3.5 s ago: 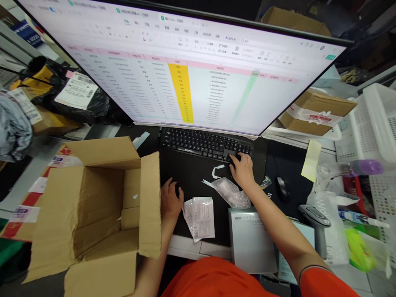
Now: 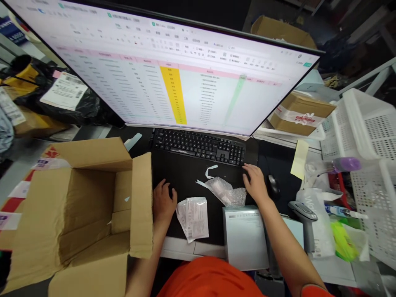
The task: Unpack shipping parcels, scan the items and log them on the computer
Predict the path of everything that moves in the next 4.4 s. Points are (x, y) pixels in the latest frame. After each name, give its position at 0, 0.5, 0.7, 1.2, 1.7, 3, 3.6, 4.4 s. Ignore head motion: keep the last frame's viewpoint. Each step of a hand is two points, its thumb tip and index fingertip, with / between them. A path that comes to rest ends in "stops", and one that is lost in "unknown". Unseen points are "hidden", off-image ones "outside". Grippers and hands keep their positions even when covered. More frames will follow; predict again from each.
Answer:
left hand: (172, 189)/(171, 184) (172, 189)/(171, 184) (172, 188)/(171, 184) (172, 189)/(171, 184) (172, 189)/(171, 184) (223, 153)/(214, 143) (221, 153)/(212, 142) (188, 227)/(185, 212)
right hand: (246, 175)/(242, 168) (244, 171)/(243, 161) (264, 180)/(269, 170) (268, 184)/(270, 176) stops

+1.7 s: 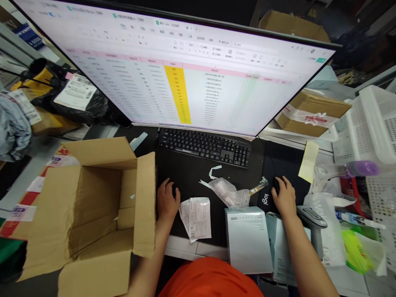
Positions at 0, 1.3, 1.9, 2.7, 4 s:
pale blue product box: (286, 252) (286, 252) (286, 252) (286, 252) (294, 265)
left hand: (176, 188)/(175, 183) (227, 153)/(218, 143) (225, 154)/(216, 142) (190, 227)/(188, 212) (196, 228)/(197, 212)
right hand: (274, 187)/(275, 178) (273, 186)/(275, 177) (273, 186)/(277, 177) (273, 186)/(275, 177) (301, 274)/(304, 247)

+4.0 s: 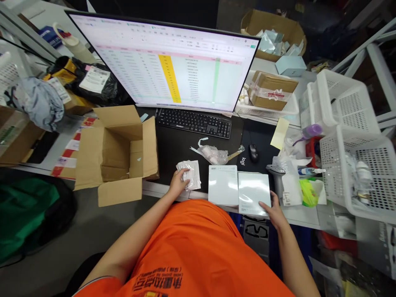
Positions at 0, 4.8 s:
white sachets: (190, 174) (187, 146)
right hand: (261, 201)/(269, 191) (186, 149)/(194, 145)

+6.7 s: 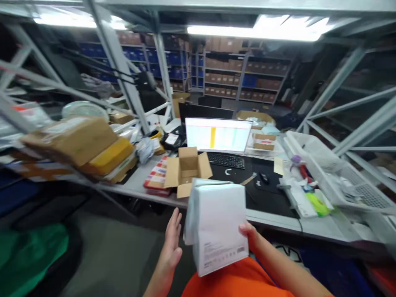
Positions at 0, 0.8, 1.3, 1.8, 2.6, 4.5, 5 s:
pale blue product box: (221, 225) (292, 108) hidden hidden hidden hidden hidden
pale blue product box: (199, 210) (281, 115) hidden hidden hidden hidden hidden
right hand: (239, 227)/(222, 218) (295, 113)/(291, 114) unknown

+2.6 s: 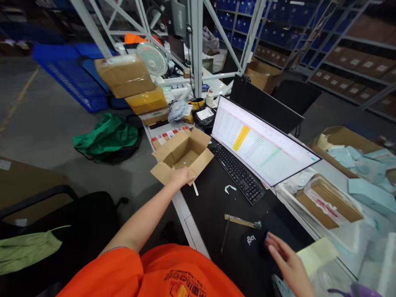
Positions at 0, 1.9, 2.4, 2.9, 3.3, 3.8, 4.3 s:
flat parcel with red and white tape: (167, 137) (167, 137) (167, 137) (173, 143) (171, 145) (171, 168) (171, 179)

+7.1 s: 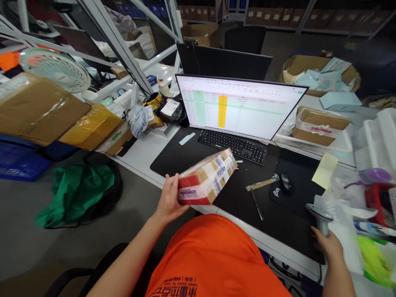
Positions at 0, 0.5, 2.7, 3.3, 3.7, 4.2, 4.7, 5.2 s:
grey barcode scanner: (293, 208) (257, 202) hidden (314, 221) (314, 221) hidden hidden hidden
left hand: (189, 198)/(178, 174) (184, 204)/(187, 193) (182, 181)/(195, 174) (193, 181)/(201, 171) (192, 181)/(200, 171) stops

